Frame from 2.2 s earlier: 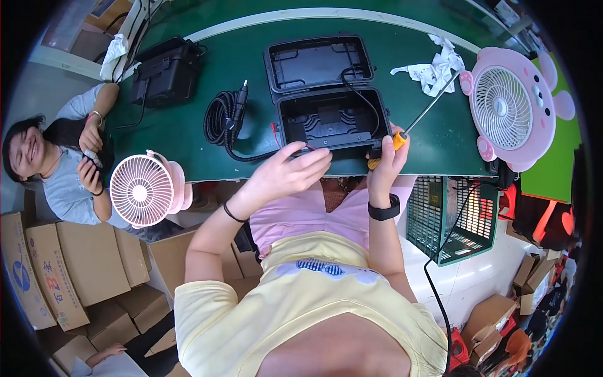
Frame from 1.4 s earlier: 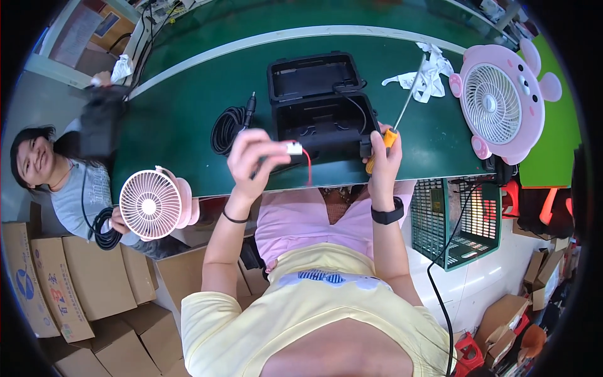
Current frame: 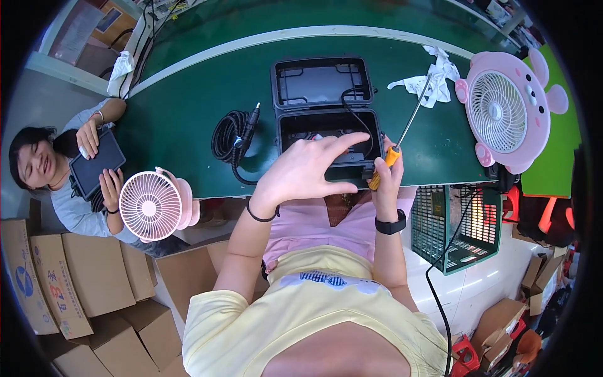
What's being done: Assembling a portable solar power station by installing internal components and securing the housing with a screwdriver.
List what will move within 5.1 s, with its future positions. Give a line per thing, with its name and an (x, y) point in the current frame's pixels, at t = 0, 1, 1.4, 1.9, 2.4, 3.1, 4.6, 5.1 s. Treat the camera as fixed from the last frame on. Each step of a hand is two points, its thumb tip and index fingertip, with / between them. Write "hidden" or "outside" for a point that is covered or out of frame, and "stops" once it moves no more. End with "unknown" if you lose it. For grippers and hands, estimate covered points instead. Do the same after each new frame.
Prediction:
black solar power station case: (326, 118) (324, 117) (327, 116) (329, 116) (331, 122) (336, 131) (338, 119) (333, 115)
orange-handled screwdriver: (398, 145) (397, 144) (399, 147) (401, 147) (406, 148) (425, 84) (419, 122) (412, 120)
red wire with white connector: (316, 138) (320, 136) (328, 135) (320, 133) (321, 139) (326, 147) hidden hidden
left hand: (352, 178)/(359, 132) (323, 170)/(313, 148) (356, 171)/(341, 131) (349, 161)/(360, 135) (345, 167)/(359, 150) (342, 179)/(358, 166) (347, 159)/(338, 129) (324, 146)/(300, 125)
right hand: (377, 158)/(383, 148) (375, 157)/(382, 142) (377, 158)/(383, 145) (382, 155)/(387, 137) (395, 148)/(392, 145) (390, 98)/(405, 93) (379, 124)/(397, 127) (384, 119)/(391, 125)

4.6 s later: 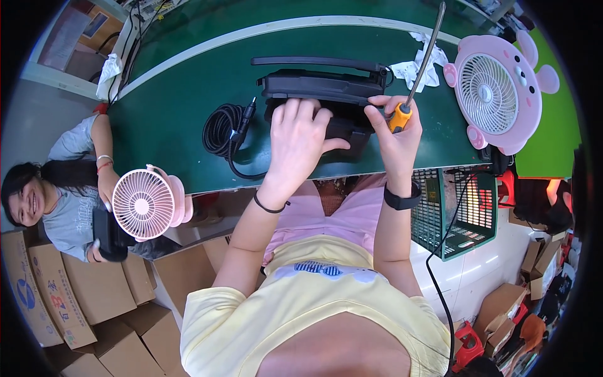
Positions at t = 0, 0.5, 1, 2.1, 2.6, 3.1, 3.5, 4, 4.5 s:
black solar power station case: (325, 106) (320, 102) (320, 101) (319, 97) (322, 94) (317, 78) stops
orange-handled screwdriver: (407, 104) (400, 103) (401, 104) (388, 117) (392, 85) (378, 66) (381, 68) (333, 103) (334, 105)
left hand: (337, 145)/(326, 116) (313, 133)/(287, 113) (301, 127)/(278, 101) (290, 110)/(279, 105) (286, 94)/(261, 73) (284, 76)/(266, 63) (289, 80)/(263, 62) (293, 87)/(264, 66) (291, 81)/(263, 66)
right hand: (367, 107)/(385, 109) (372, 103)/(380, 108) (373, 102)/(381, 106) (358, 116)/(367, 108) (363, 92)/(379, 80) (357, 74)/(366, 62) (357, 73)/(370, 62) (356, 100)/(354, 93) (352, 104)/(354, 102)

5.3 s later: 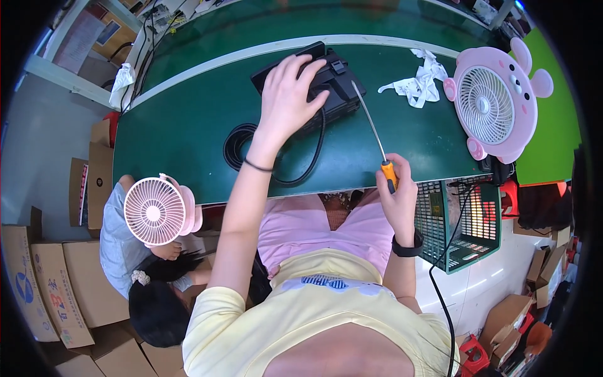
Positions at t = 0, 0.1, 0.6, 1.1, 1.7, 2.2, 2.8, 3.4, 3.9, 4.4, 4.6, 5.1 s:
black solar power station case: (313, 90) (312, 89) (315, 87) (311, 89) (309, 86) (308, 86) (319, 111) (330, 145) (298, 169) (258, 141) (221, 115) (183, 105)
orange-handled screwdriver: (385, 160) (381, 155) (361, 152) (359, 152) (343, 160) (339, 166) (427, 162) (427, 138) (406, 148) (381, 126) (385, 120) (378, 123)
coiled black cable: (242, 147) (242, 147) (242, 147) (242, 147) (242, 147) (242, 147) (242, 147) (242, 147) (242, 147) (242, 147) (181, 139) (147, 143)
left hand: (322, 88)/(319, 61) (324, 83)/(322, 57) (299, 63)/(300, 65) (296, 63)/(301, 68) (297, 63)/(301, 68) (296, 67)/(301, 68) (295, 101)/(305, 93) (359, 186)/(352, 173) (359, 201)/(371, 189) (323, 185)/(334, 172) (285, 146)/(292, 132) (238, 94)/(233, 78)
right hand: (380, 173)/(389, 155) (379, 172)/(387, 152) (367, 169)/(367, 151) (366, 171)/(367, 148) (349, 181)/(347, 157) (338, 187)/(344, 154) (405, 172)/(414, 160) (402, 144)/(413, 134) (373, 168)/(389, 148) (363, 142)/(372, 126) (373, 132)/(380, 118) (369, 134)/(377, 118)

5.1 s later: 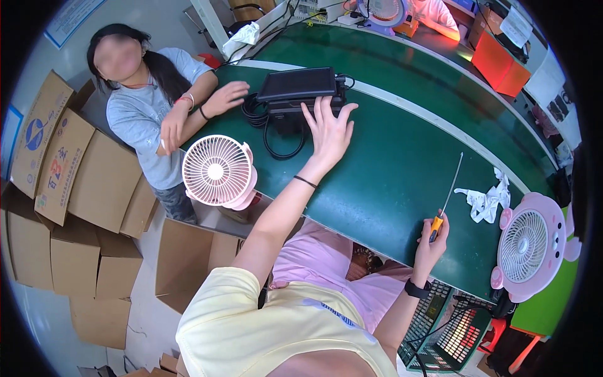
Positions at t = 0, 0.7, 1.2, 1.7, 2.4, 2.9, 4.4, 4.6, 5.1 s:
black solar power station case: (301, 99) (274, 94) stops
orange-handled screwdriver: (440, 215) (458, 167) (464, 173) (471, 176) (473, 178) (475, 180) (478, 180) (480, 183) (469, 179)
coiled black cable: (255, 109) (195, 133) stops
left hand: (348, 121)/(353, 105) (412, 271)/(417, 267) stops
right hand: (428, 220)/(440, 210) (449, 173)/(459, 164) (456, 176)/(464, 170) (463, 176)/(463, 171) (465, 179)/(470, 174) (468, 179)/(471, 176) (468, 179)/(474, 174) (470, 178)/(477, 173) (460, 179)/(467, 173)

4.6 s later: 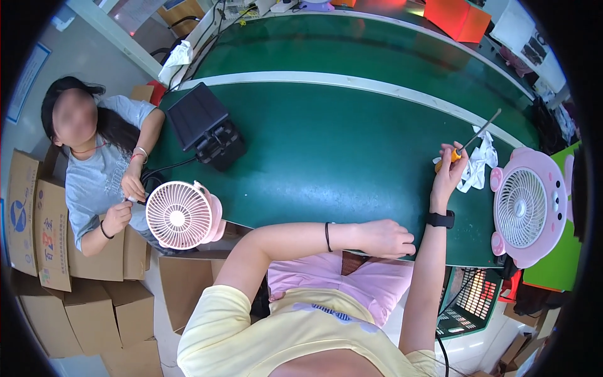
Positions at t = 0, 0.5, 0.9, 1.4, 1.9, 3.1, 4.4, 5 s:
orange-handled screwdriver: (461, 151) (448, 148) (450, 146) (451, 147) hidden (458, 149) stops
left hand: (402, 256)/(405, 251) (402, 257)/(406, 252) (401, 256)/(405, 252) (395, 257)/(392, 252) stops

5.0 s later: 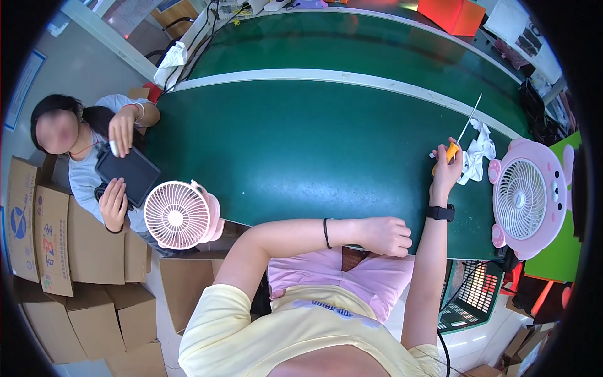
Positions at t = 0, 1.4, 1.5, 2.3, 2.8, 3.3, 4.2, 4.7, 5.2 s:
orange-handled screwdriver: (457, 142) (447, 139) (450, 140) (446, 141) (439, 139) (450, 143) (452, 168) (455, 162) (461, 165)
right hand: (442, 143)/(449, 137) (435, 148)/(446, 134) (435, 151)/(445, 135) (432, 146)/(441, 135) (431, 142)/(436, 134) (438, 142)/(448, 135) (455, 149)/(451, 158) (443, 141)/(443, 152) (453, 146)/(461, 142)

